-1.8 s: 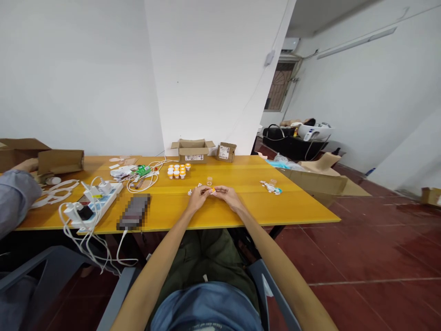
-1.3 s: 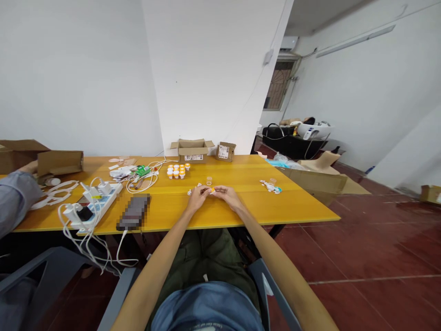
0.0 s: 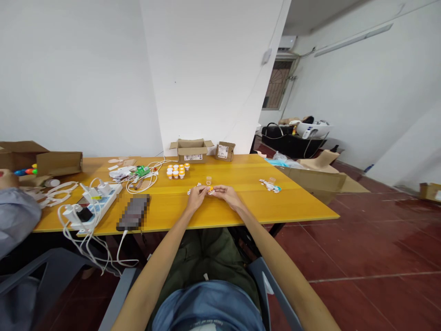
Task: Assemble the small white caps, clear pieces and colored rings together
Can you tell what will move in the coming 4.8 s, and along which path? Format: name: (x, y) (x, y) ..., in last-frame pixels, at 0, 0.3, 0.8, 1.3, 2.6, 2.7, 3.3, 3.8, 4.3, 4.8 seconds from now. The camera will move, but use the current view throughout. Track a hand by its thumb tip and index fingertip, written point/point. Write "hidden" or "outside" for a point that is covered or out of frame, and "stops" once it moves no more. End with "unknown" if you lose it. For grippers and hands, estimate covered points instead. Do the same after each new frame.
left hand: (208, 188)/(208, 194) (208, 188)/(208, 195) (212, 189)/(212, 196) (212, 190)/(213, 192) (211, 195)/(212, 195) (211, 195)/(212, 195) (210, 197)/(211, 197) (210, 198)/(210, 198) (210, 198)/(210, 198) (207, 193)/(209, 191)

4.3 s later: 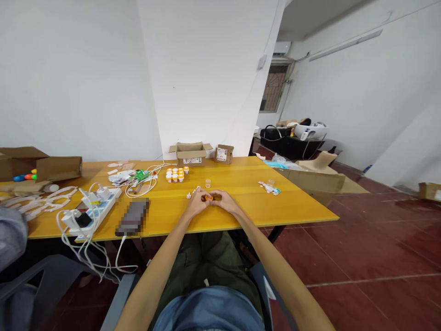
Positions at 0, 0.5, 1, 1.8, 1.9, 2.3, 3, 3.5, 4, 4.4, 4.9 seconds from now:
left hand: (210, 201)/(210, 201) (206, 196)/(209, 195) (204, 198)/(208, 192) (209, 201)/(211, 193) stops
right hand: (207, 204)/(205, 198) (205, 203)/(204, 197) (205, 201)/(205, 198) (210, 192)/(210, 197) (210, 192)/(211, 197) (211, 192)/(212, 197) (209, 194)/(209, 198) (207, 196)/(208, 199) (206, 200)/(207, 201) stops

